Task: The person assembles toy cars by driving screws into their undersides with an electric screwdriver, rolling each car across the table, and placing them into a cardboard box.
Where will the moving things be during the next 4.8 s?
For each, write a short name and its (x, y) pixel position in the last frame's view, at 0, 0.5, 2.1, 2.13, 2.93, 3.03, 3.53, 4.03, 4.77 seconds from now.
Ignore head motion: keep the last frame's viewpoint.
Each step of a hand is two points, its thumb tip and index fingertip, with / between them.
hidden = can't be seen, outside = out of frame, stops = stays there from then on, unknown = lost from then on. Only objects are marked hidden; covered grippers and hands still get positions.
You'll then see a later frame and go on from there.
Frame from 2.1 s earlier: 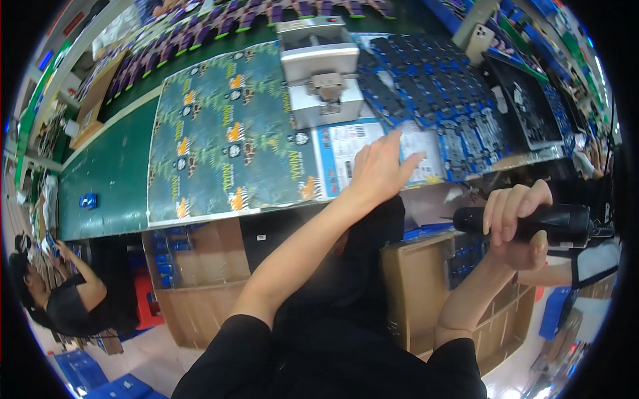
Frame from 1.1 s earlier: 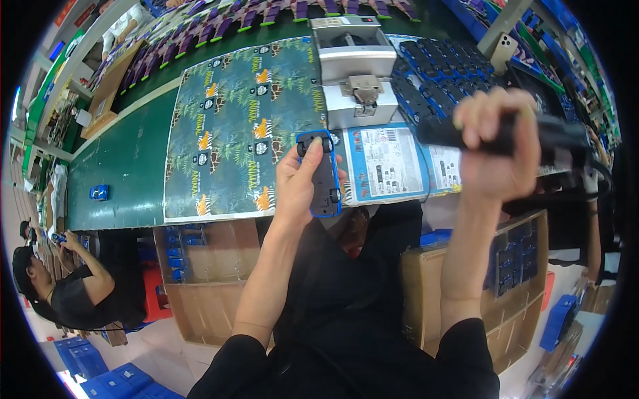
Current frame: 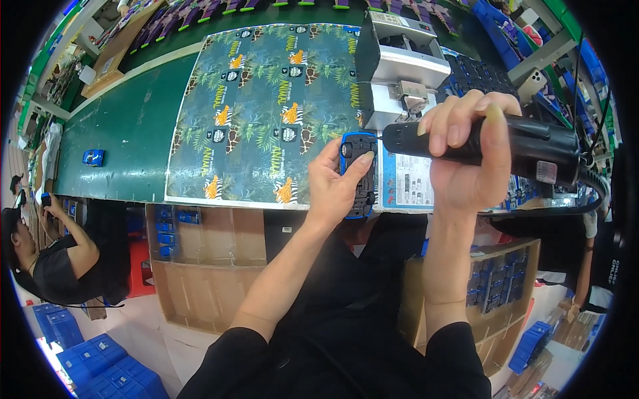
black electric screwdriver: (484, 143) (456, 144) (495, 138) (493, 151) (456, 182) (454, 181) (460, 185) (498, 202) (510, 215)
blue toy car: (358, 176) (358, 168) (358, 165) (355, 167) (362, 154) (358, 150) (360, 159) (347, 178) (69, 114)
left hand: (370, 157)/(366, 143) (373, 157)/(370, 144) (358, 158)/(348, 130) (358, 158)/(349, 130) (363, 161)/(355, 134) (363, 161)/(356, 134) (360, 157)/(352, 133) (367, 173)/(357, 120) (405, 190)/(413, 165)
right hand: (498, 120)/(480, 108) (427, 121)/(433, 124) (494, 92)/(473, 89) (507, 116)/(483, 108) (419, 201)/(429, 172) (421, 202)/(431, 172) (440, 196)/(434, 169) (524, 202)/(510, 185) (510, 208)/(506, 196)

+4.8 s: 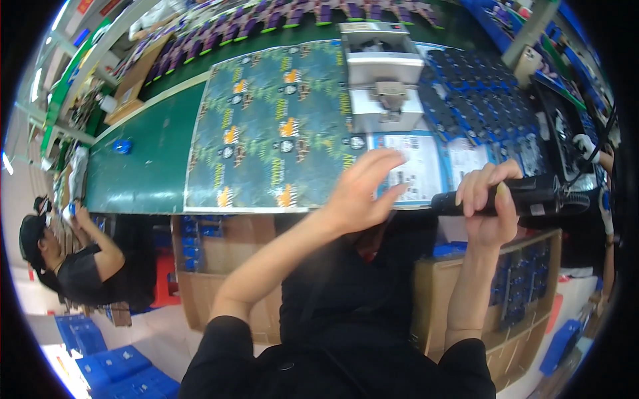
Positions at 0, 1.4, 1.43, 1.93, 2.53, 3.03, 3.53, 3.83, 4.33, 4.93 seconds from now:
black electric screwdriver: (502, 198) (537, 141) (522, 118) (405, 84) (422, 61) (448, 137) (429, 141) (434, 147) (471, 85) (438, 91)
blue toy car: hidden (347, 170) (343, 172) (350, 180) (355, 188) (359, 188) (358, 192) (359, 191) (337, 164) (342, 168)
left hand: (400, 187)/(402, 161) (339, 136)/(354, 133) (334, 138)/(353, 137) (350, 153)/(358, 152) (365, 169)/(367, 159) (372, 171)/(374, 160) (375, 180)/(373, 166) (375, 180)/(374, 166) (340, 155)/(338, 137) (354, 168)/(341, 134)
right hand: (501, 190)/(496, 178) (550, 123)/(542, 112) (526, 97)/(522, 89) (380, 74)/(391, 81) (391, 53)/(404, 58) (454, 109)/(446, 104) (388, 123)/(403, 127) (392, 126)/(404, 131) (466, 51)/(462, 50) (409, 63)/(412, 76)

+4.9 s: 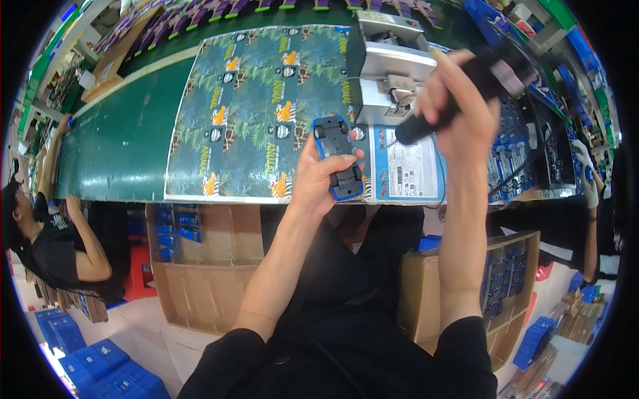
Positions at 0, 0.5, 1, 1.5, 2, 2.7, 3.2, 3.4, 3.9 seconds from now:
black electric screwdriver: (464, 95) (453, 179) (439, 187) (445, 193) (470, 162) (467, 156) (469, 215) (447, 207) (404, 215)
blue toy car: (338, 159) (340, 158) (341, 158) (342, 157) (323, 155) (318, 154) (333, 160) (337, 163) (358, 161)
right hand: (442, 63)/(439, 76) (416, 166)/(422, 160) (382, 209)/(410, 185) (387, 196)/(416, 185) (445, 146)/(452, 145) (436, 142)/(445, 142) (479, 226)/(468, 194) (425, 214)/(437, 190) (366, 267)/(381, 221)

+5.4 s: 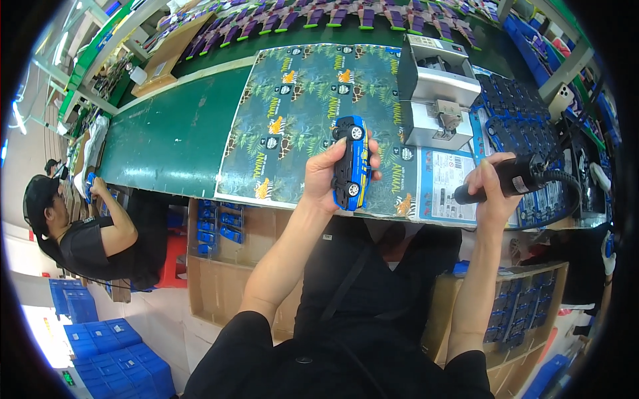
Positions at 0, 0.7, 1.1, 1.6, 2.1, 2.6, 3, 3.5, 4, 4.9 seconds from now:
black electric screwdriver: (504, 181) (508, 183) (509, 185) (508, 185) (505, 183) (508, 181) (500, 184) (502, 194) (571, 281) (571, 184)
blue toy car: (349, 164) (393, 165) (393, 164) (326, 139) (237, 147) (206, 240) (218, 224) (231, 230) stops
blue toy car: hidden hidden hidden hidden hidden hidden hidden hidden (528, 204) (393, 189)
left hand: (337, 143)/(366, 133) (362, 158)/(371, 137) (332, 133)/(380, 134) (348, 168)/(350, 125) (242, 161)/(235, 134) (221, 259)/(210, 246) (244, 228)/(241, 221) (270, 242)/(264, 236) (507, 204)/(500, 183) (394, 160)/(400, 161)
right hand: (482, 163)/(488, 164) (480, 168)/(487, 167) (483, 170)/(490, 169) (492, 169)/(496, 165) (497, 167)/(497, 162) (517, 165)/(509, 162) (506, 164)/(501, 162) (512, 179)/(507, 171) (571, 292)/(569, 269) (574, 163)/(569, 147)

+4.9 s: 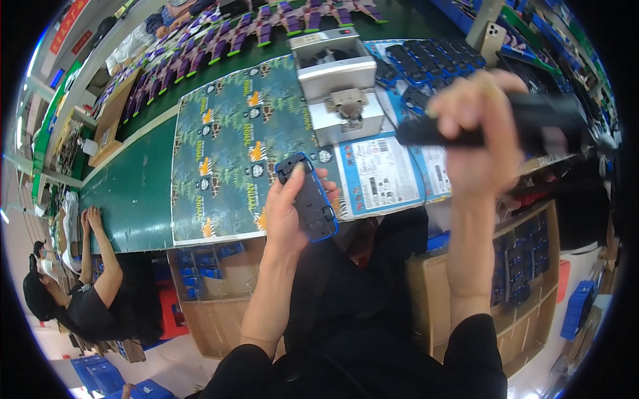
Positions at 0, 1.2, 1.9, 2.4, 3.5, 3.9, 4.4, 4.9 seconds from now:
black electric screwdriver: (494, 128) (350, 151) (334, 152) (336, 164) (348, 184) (424, 113) (357, 53) (362, 172)
blue toy car: (307, 198) (294, 199) (293, 196) (281, 195) (283, 204) (249, 186) (259, 183) (256, 186)
left hand: (300, 169)/(310, 167) (317, 177)/(313, 165) (328, 174)/(323, 160) (323, 176)/(320, 163) (332, 185)/(328, 171) (281, 162)/(280, 151) (309, 174)/(292, 149) (315, 171)/(296, 147)
right hand: (489, 99)/(478, 82) (327, 127)/(324, 117) (371, 130)/(354, 129) (359, 148)/(344, 127) (326, 179)/(351, 165) (422, 69)/(420, 69) (317, 55)/(333, 54) (339, 163)/(340, 156)

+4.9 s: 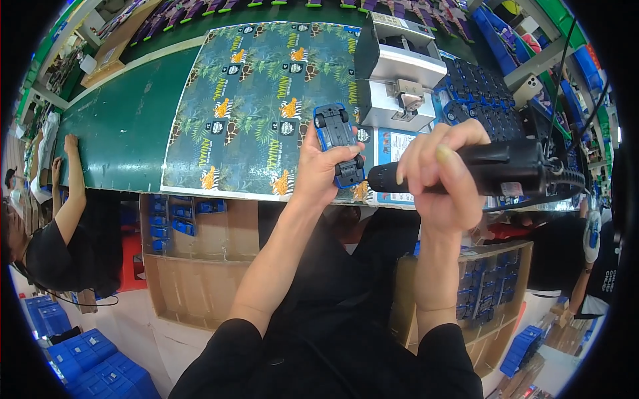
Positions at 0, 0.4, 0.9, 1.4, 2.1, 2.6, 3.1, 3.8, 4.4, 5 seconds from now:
black electric screwdriver: (464, 172) (440, 180) (440, 185) (479, 170) (463, 153) (520, 238) (509, 262) (535, 152) (491, 80) (497, 127)
blue toy car: (339, 147) (342, 137) (335, 129) (337, 150) (108, 110) (173, 92) (173, 92) (173, 92) hidden hidden
blue toy car: hidden hidden hidden hidden hidden (532, 192) (513, 188) (400, 170) (372, 153) (369, 161)
left hand: (356, 150)/(339, 119) (361, 151)/(347, 120) (363, 146)/(351, 122) (300, 106)/(342, 113) (202, 144)/(184, 102) (456, 186)/(463, 168) (502, 187)/(485, 166) (358, 137)/(364, 140) (360, 144)/(365, 142) (372, 152)/(371, 141)
right hand: (446, 156)/(444, 148) (380, 184)/(409, 174) (398, 193)/(422, 179) (462, 149)/(469, 144) (450, 130)/(454, 130) (478, 239)/(486, 228) (490, 289)/(493, 265) (531, 125)/(531, 124) (453, 48)/(455, 53) (497, 90)/(492, 91)

